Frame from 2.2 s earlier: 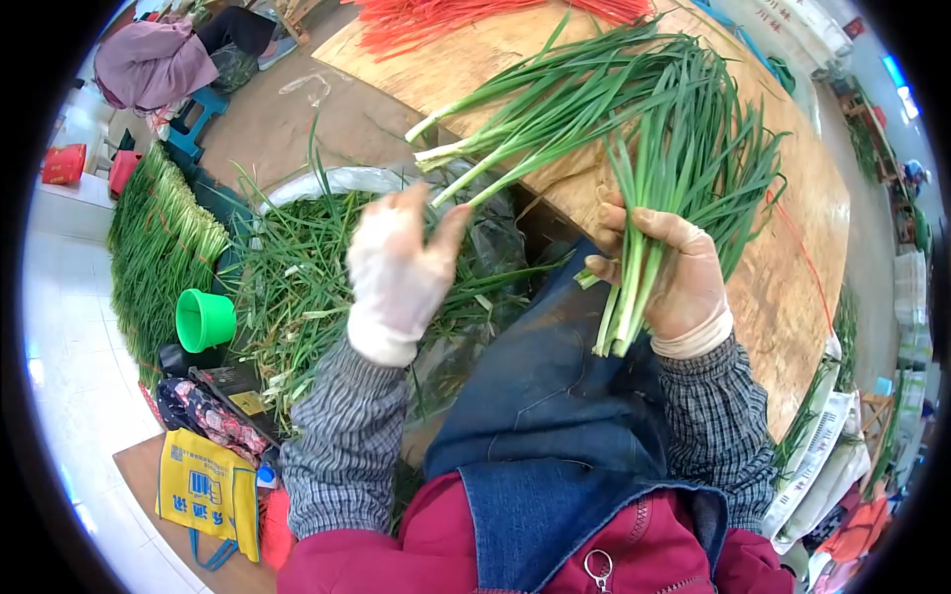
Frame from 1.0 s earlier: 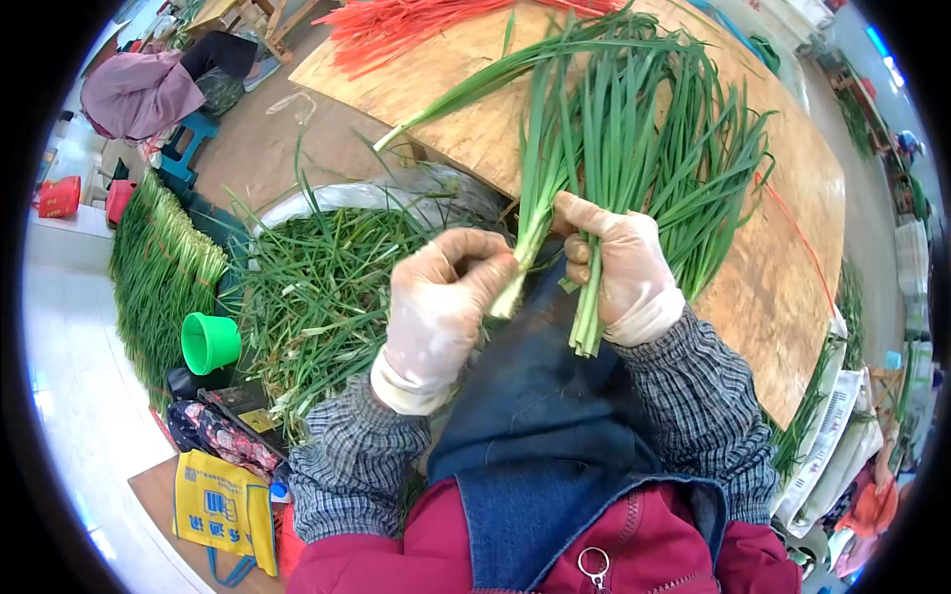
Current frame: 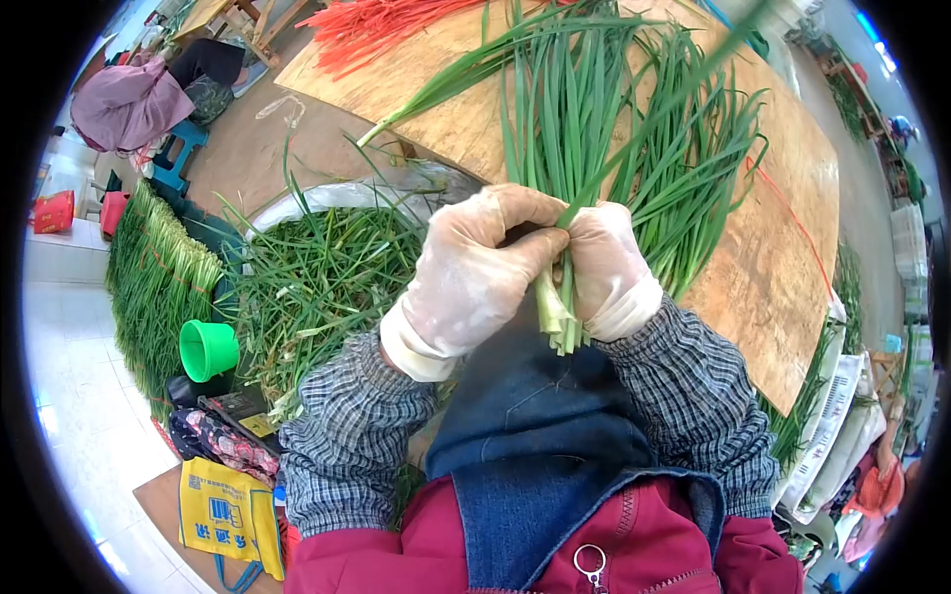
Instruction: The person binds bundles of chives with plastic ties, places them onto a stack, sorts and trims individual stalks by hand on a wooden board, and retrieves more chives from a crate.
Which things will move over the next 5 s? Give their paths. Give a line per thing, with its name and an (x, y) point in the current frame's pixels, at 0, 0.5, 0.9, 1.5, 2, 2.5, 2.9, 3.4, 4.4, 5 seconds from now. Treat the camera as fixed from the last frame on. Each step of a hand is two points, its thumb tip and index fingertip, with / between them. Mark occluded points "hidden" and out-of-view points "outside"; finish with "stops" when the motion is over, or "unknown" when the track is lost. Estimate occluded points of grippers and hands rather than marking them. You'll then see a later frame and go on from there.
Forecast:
bunch of trimmed chives: (580, 156) (610, 159) (612, 160) (635, 160) (638, 144) (662, 134) (634, 139) (620, 157) (685, 147) (652, 160)
small handful of chive stalks: (538, 163) (558, 182) (558, 175) hidden hidden hidden hidden hidden hidden hidden
single chive stalk: (468, 67) (468, 67) (468, 67) (468, 67) (468, 67) (483, 54) (575, 129) (576, 154) hidden hidden
stripped chive leaf: (654, 126) (475, 185) (532, 176) (532, 216) (453, 237) hidden hidden hidden hidden hidden
left hand: (553, 245)/(555, 220) (472, 254)/(491, 250) (548, 225)/(548, 229) (331, 353)/(319, 359) (361, 339)/(363, 332) (382, 130)/(365, 126) (532, 256)/(533, 226) (566, 265)/(554, 243) (441, 168)/(445, 164) (596, 277)/(590, 254)
right hand: (535, 198)/(531, 208) (572, 191)/(556, 194) (563, 189)/(557, 190) (626, 178)/(601, 187) (633, 188)/(601, 171) (661, 187)/(632, 160) (606, 168)/(586, 167) (576, 205)/(577, 202) (685, 186)/(661, 183) (620, 201)/(606, 199)

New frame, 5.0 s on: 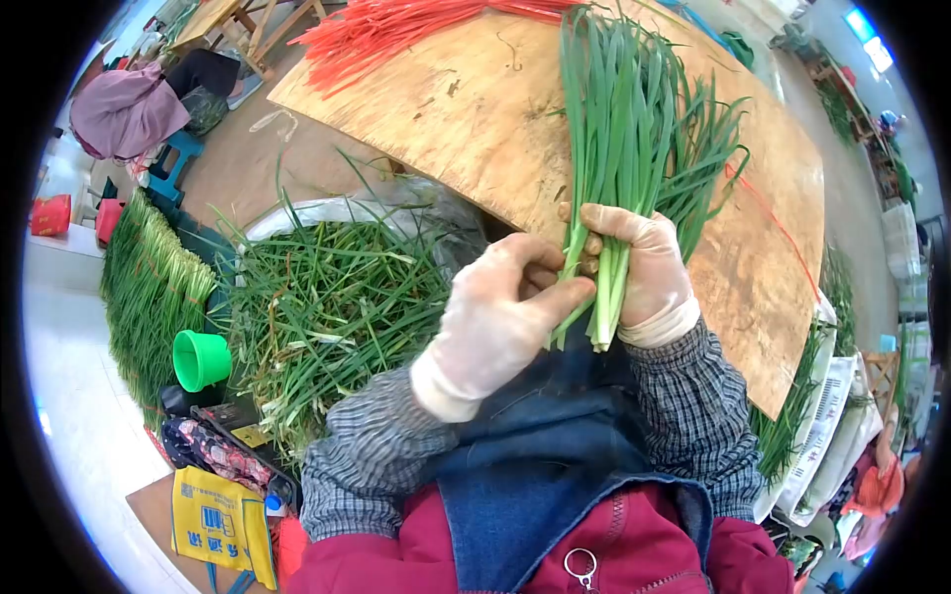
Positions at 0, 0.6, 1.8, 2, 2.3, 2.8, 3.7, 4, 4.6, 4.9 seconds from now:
bunch of trimmed chives: (618, 171) (667, 159) (752, 200) (721, 205) (680, 194) (661, 188) (635, 207) (469, 317) (600, 179) (525, 237)
loose pile of trimmed chives: (695, 171) (695, 171) (695, 171) (695, 171) (628, 232) hidden hidden hidden hidden hidden
left hand: (564, 285)/(559, 263) (558, 286)/(565, 251) (535, 276)/(522, 254) (582, 260)/(566, 279) (635, 303)/(632, 316) (662, 344)/(655, 305) (656, 373)/(646, 352) (555, 478)/(575, 425) (540, 186)/(540, 222) (544, 281)/(535, 263)
right hand: (587, 211)/(574, 210) (629, 196)/(614, 190) (732, 235)/(718, 226) (700, 251)/(698, 251) (664, 232)/(663, 228) (653, 253)/(643, 243) (634, 313)/(634, 286) (548, 411)/(534, 334) (569, 257)/(540, 233) (465, 382)/(456, 354)

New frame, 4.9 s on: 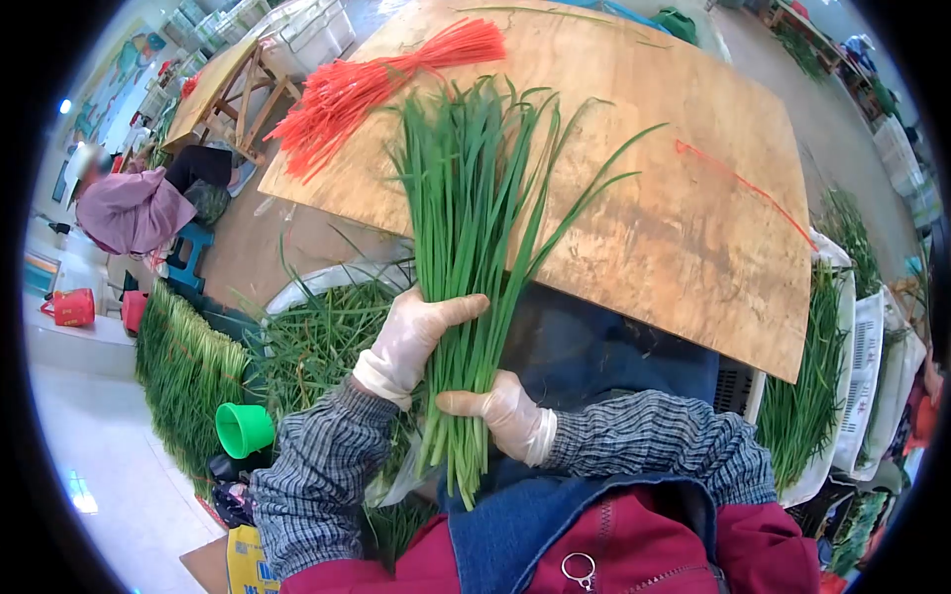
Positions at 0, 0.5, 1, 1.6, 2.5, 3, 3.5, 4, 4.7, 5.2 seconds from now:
bunch of trimmed chives: (465, 267) (475, 284) (588, 42) (631, 65) (777, 196) (750, 190) (753, 181) stops
left hand: (484, 300)/(485, 287) (486, 314)/(492, 295) (640, 28)/outside (666, 119)/(642, 60) (806, 155)/(790, 167) (749, 132)/(734, 139) (735, 187)/(723, 184) (741, 206)/(731, 204) (756, 413)/(757, 412) (748, 417)/(746, 423)
right hand: (441, 398)/(436, 376) (494, 250)/(473, 262) unknown

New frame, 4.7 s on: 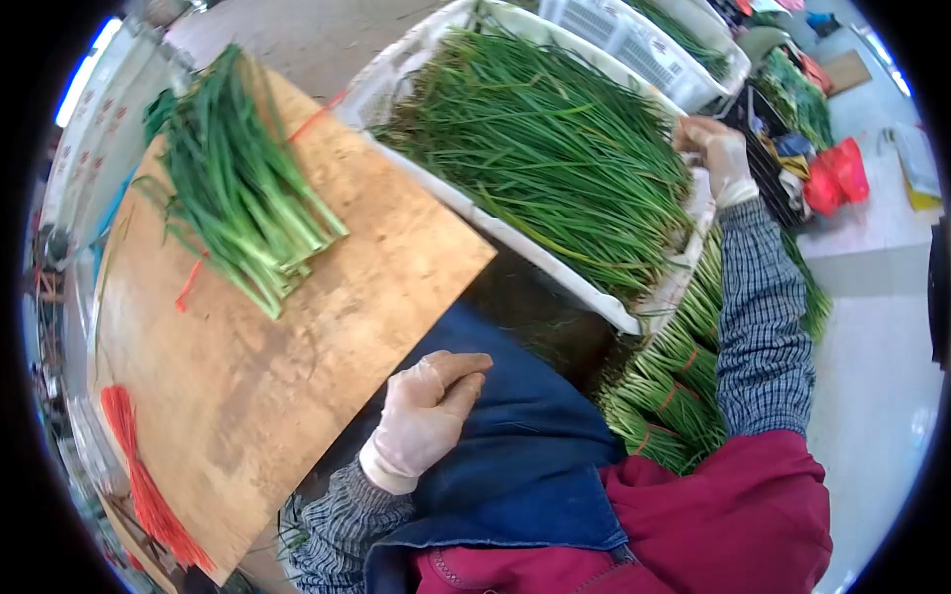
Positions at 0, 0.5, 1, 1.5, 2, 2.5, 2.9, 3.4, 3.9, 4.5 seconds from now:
bunch of untrimmed chives: (565, 156) (565, 156) (565, 156) (576, 162) (591, 130) (583, 160) (575, 205) (577, 204) (595, 213) (591, 202)
left hand: (477, 378)/(484, 363) (506, 339)/(519, 333) (507, 331)/(518, 324) (504, 327)/(517, 320) (504, 328)/(516, 317) (500, 325)/(515, 319) (497, 327)/(514, 319) (495, 334)/(512, 326) (498, 333)/(513, 324) (505, 332)/(520, 327)
right hand: (689, 124)/(678, 121) (658, 237)/(671, 189) (651, 227)/(657, 183) (654, 209)/(655, 179) (665, 183)/(665, 165) (645, 217)/(650, 199) (631, 284)/(649, 232) (641, 261)/(648, 232) (646, 265)/(646, 249) (649, 254)/(653, 242)

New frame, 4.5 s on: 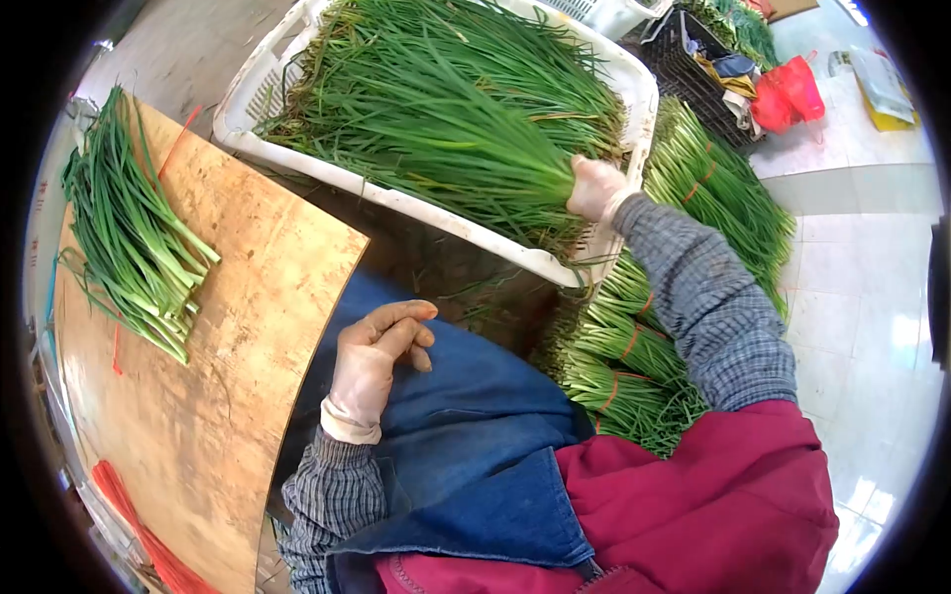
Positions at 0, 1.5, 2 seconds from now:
bunch of untrimmed chives: (478, 151) (398, 173) (479, 217)
left hand: (410, 324)/(428, 313) (440, 241)/(458, 231) (562, 308)/(566, 306)
right hand: (579, 196)/(582, 181) (460, 228)/(469, 232) (557, 230)/(525, 265)

